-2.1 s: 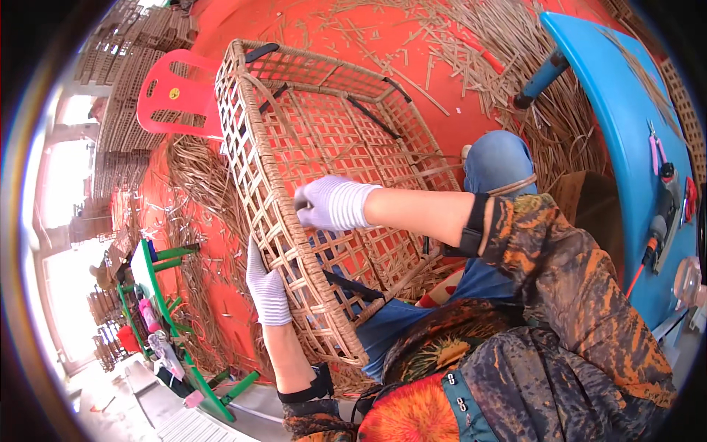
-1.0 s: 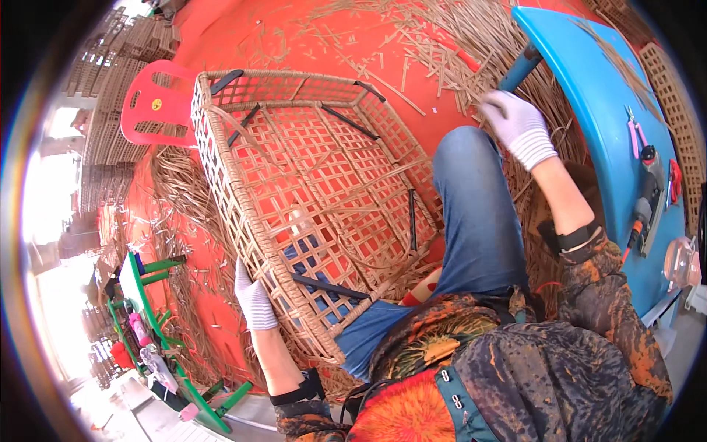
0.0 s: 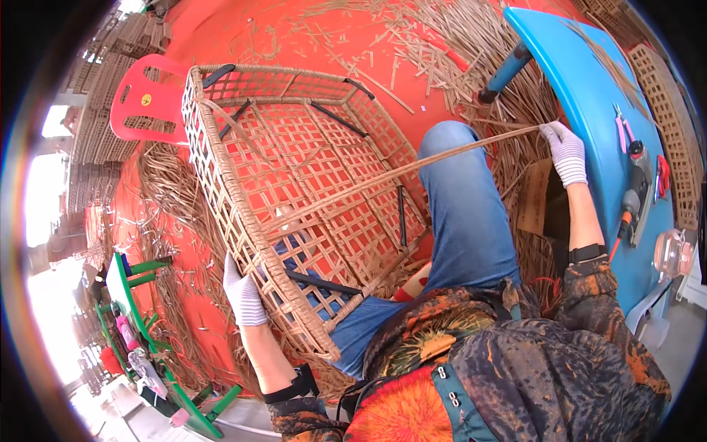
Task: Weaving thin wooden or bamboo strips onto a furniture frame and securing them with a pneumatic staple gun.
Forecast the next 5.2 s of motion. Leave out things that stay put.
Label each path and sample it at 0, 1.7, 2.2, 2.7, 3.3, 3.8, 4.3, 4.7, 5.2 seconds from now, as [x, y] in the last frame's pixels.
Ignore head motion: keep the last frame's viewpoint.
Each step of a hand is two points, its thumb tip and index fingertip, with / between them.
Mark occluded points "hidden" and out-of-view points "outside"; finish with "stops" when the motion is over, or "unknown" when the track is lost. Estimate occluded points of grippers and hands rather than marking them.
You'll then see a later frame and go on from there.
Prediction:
long tan weaving strip: [400, 171] [338, 157] [328, 160] [331, 162] [329, 164] [331, 163] [324, 169] [346, 136] [334, 129]
left hand: [254, 258]/[239, 240] [257, 264]/[245, 246] [262, 268]/[245, 247] [264, 266]/[246, 245] [261, 272]/[244, 248] [263, 271]/[247, 248] [259, 269]/[245, 251] [258, 268]/[244, 255] [270, 267]/[252, 243]
right hand: [543, 125]/[544, 126] [323, 238]/[316, 226] [320, 233]/[314, 220] [322, 237]/[313, 221] [320, 228]/[314, 219] [317, 226]/[313, 220] [307, 218]/[310, 213] [289, 210]/[292, 202] [263, 200]/[267, 192]

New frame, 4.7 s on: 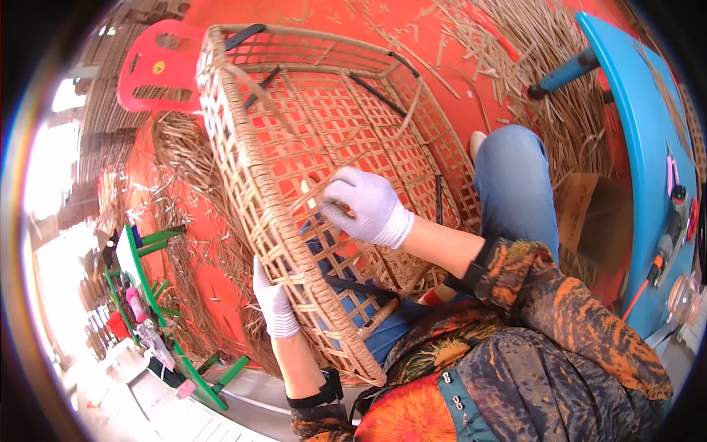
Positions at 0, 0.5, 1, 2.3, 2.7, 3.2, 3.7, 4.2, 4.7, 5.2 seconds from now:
woven lattice basket frame: [331, 182] [343, 185] [340, 186] [332, 180] [330, 185] [330, 194] [329, 188] [342, 181] [348, 181] [345, 174]
long tan weaving strip: [400, 127] [397, 114] [440, 145] [309, 219] [298, 201] [306, 195] [333, 188] [374, 152] [456, 127] [462, 180]
left hand: [284, 265]/[268, 248] [298, 264]/[278, 236] [288, 263]/[260, 237] [284, 269]/[249, 242] [285, 266]/[251, 241] [282, 267]/[255, 248] [290, 266]/[253, 243] [288, 261]/[254, 237] [285, 258]/[257, 233] [265, 275]/[246, 241]
right hand: [326, 208]/[329, 198] [295, 194]/[299, 184] [304, 202]/[308, 190] [335, 214]/[332, 207] [310, 207]/[316, 202] [315, 175]/[328, 178] [337, 167]/[352, 175] [443, 107]/[448, 105] [593, 102]/[597, 108] [614, 177]/[616, 179]

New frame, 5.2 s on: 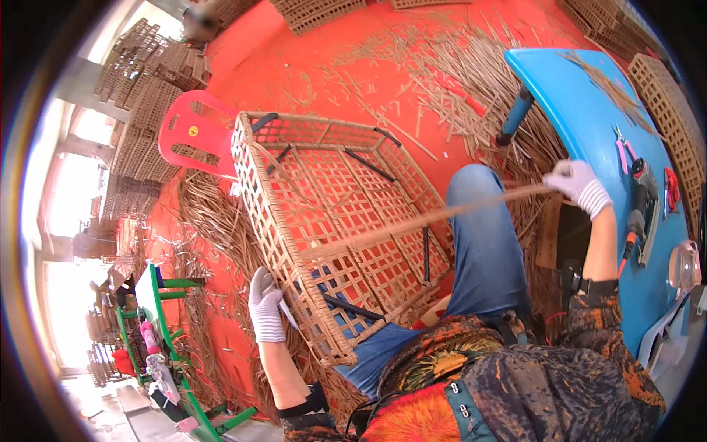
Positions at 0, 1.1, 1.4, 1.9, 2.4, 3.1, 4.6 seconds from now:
woven lattice basket frame: [340, 227] [322, 226] [333, 229] [333, 229] [333, 229] [311, 258] [309, 266]
long tan weaving strip: [425, 219] [374, 241] stops
tan weaving strip: [271, 160] [233, 104] [236, 129] [378, 133] [259, 185] [267, 222] [224, 228]
left hand: [275, 293]/[263, 269] [230, 206]/[232, 194] [165, 134]/[196, 115] [106, 206]/[111, 188] [224, 175]/[228, 166] [227, 207]/[223, 206] [147, 185]/[150, 187]
right hand: [548, 179]/[555, 181] [258, 110]/[264, 120] [287, 135]/[296, 146] [394, 83]/[388, 94] [316, 100]/[318, 105] [395, 198]/[391, 199] [374, 199]/[378, 205]

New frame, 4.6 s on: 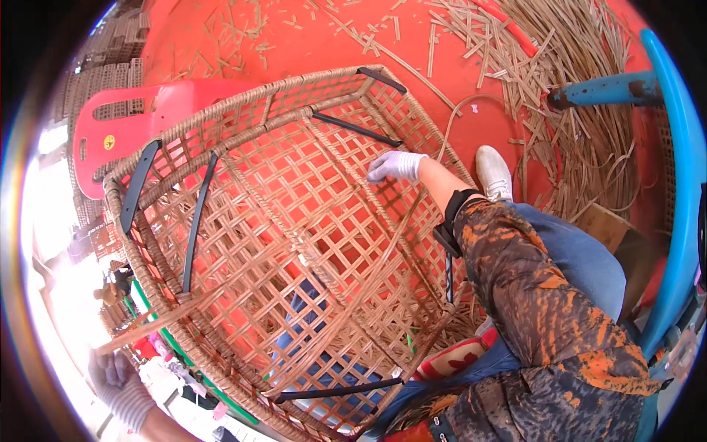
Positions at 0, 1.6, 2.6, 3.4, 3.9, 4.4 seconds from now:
woven lattice basket frame: [296, 254] [292, 256] [292, 254] [293, 253] [310, 257] [301, 249]
tan weaving strip: [182, 312] [166, 269] [143, 248] [166, 212] [222, 289] [131, 242]
left hand: [89, 349]/[92, 343] [276, 262]/[272, 249] [265, 258]/[266, 266] [239, 276]/[231, 277] [172, 315]/[170, 320] [140, 294]/[149, 288]
right hand: [371, 178]/[376, 183] [361, 188]/[365, 188] [358, 192]/[358, 188] [383, 138]/[385, 140] [382, 80]/[383, 80] [380, 175]/[380, 181]

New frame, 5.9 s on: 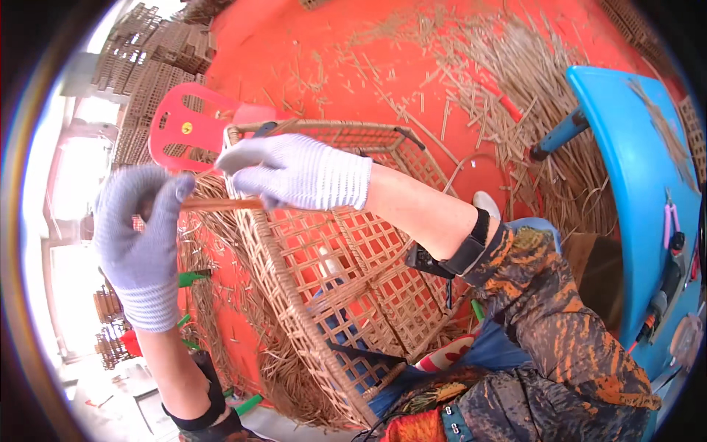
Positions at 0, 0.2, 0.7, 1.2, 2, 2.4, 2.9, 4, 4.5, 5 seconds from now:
woven lattice basket frame: [348, 265] [348, 265] [348, 265] [348, 265] [348, 265] [348, 265] [348, 265] [348, 265] [347, 249] [346, 256]
tan weaving strip: [221, 204] [130, 226] [186, 293] [216, 282] [228, 288] [289, 248] [277, 349] [347, 107] [375, 154] [374, 134]
left hand: [179, 184]/[167, 185] [111, 186]/[101, 174] [92, 260]/[101, 216] [85, 366]/[84, 358] [138, 317]/[141, 309] [157, 338]/[159, 330] [224, 340]/[233, 324] [252, 278]/[258, 266] [250, 236]/[268, 228] [240, 230]/[260, 222]
right hand: [240, 184]/[236, 179] [142, 230]/[173, 237] [288, 334]/[325, 319] [536, 135]/[536, 147] [413, 229]/[433, 247] [566, 120]/[570, 136] [377, 193]/[361, 177] [401, 147]/[407, 130] [387, 170]/[384, 177] [392, 156]/[387, 162]

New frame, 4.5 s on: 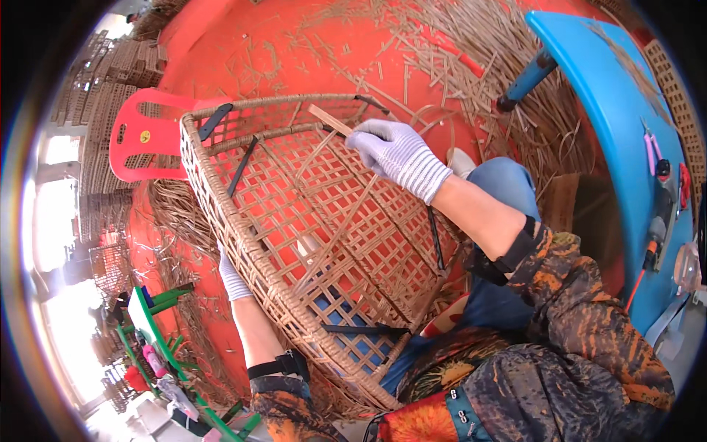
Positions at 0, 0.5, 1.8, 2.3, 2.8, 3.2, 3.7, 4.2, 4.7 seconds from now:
woven lattice basket frame: [320, 232] [320, 238] [362, 200] [338, 194] [330, 196] [320, 199] [312, 207] [317, 209] [316, 211]
tan weaving strip: [334, 122] [329, 100] [329, 148] [310, 149] [311, 149] [305, 148] [289, 153] [268, 182] [267, 181]
left hand: [219, 240]/[236, 229] [208, 235]/[227, 224] [268, 198]/[272, 181] [278, 192]/[270, 177] [275, 187]/[272, 175] [271, 181]/[264, 171] [253, 190]/[250, 179] [251, 187]/[256, 175] [256, 184]/[262, 172]
right hand: [349, 136]/[347, 144] [353, 118]/[348, 127] [323, 121]/[332, 120] [333, 91]/[342, 90] [336, 80]/[343, 78] [338, 72]/[345, 71] [343, 60]/[347, 59] [252, 78]/[253, 71] [250, 108]/[253, 101]

